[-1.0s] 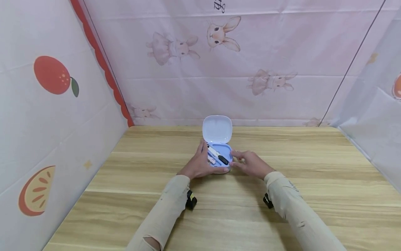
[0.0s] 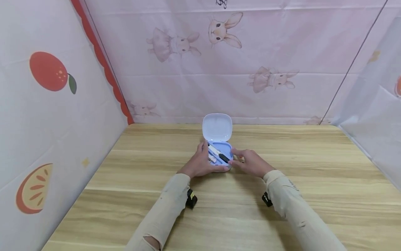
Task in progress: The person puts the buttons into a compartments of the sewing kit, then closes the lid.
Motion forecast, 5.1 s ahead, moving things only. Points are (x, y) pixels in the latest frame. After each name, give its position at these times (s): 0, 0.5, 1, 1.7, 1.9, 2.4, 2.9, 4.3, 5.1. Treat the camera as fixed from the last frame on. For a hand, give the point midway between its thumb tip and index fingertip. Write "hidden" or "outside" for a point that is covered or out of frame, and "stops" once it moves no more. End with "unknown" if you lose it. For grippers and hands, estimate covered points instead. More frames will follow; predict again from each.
bright pink button: hidden hidden hidden (250, 158) (251, 158) (251, 158) (252, 157) (252, 157) (236, 150)
right hand: (227, 156) (227, 156) (232, 151) (252, 156) (250, 158) (249, 159) (249, 158) (250, 157) (236, 151)

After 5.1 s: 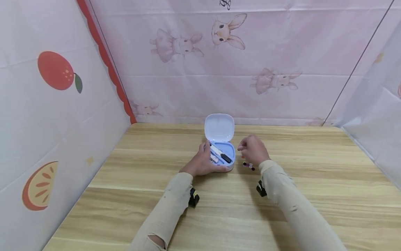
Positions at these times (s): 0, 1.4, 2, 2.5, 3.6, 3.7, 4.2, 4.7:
bright pink button: (238, 150) (230, 153) stops
right hand: (238, 151) (229, 155) (229, 154) (228, 155) (235, 148) (239, 148) (249, 157) (248, 161)

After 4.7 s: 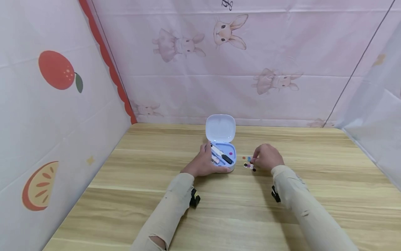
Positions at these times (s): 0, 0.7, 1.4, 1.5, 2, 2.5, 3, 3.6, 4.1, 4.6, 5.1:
dark purple button: (252, 162) (254, 162) (255, 162) (255, 162) (256, 162) (257, 162) hidden hidden (252, 156) (240, 152) (233, 152)
right hand: (249, 161) (251, 161) (251, 161) (251, 162) (253, 162) (255, 162) (257, 162) (259, 162) (252, 157) (239, 153) (233, 153)

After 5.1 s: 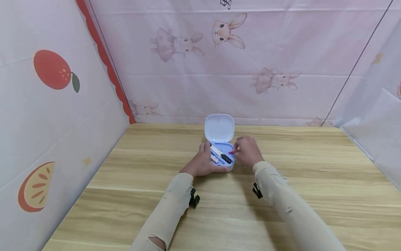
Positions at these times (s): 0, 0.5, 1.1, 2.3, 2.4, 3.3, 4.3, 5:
right hand: (232, 153) (230, 155) (230, 156) (230, 155) (230, 156) (244, 153) (248, 157) (247, 159)

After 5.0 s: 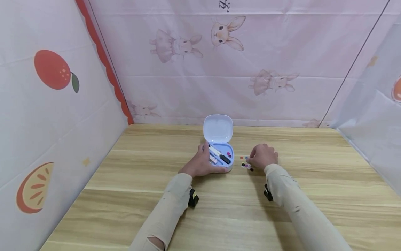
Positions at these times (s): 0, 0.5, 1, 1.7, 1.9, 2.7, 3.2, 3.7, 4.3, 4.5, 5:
green button: (247, 160) (250, 160) (252, 160) (252, 160) (252, 160) (245, 155) (240, 152) (232, 150) (229, 154) (228, 154) hidden
right hand: (246, 160) (248, 160) (249, 159) (252, 160) (252, 161) (254, 160) (239, 153) (231, 152) (228, 154) stops

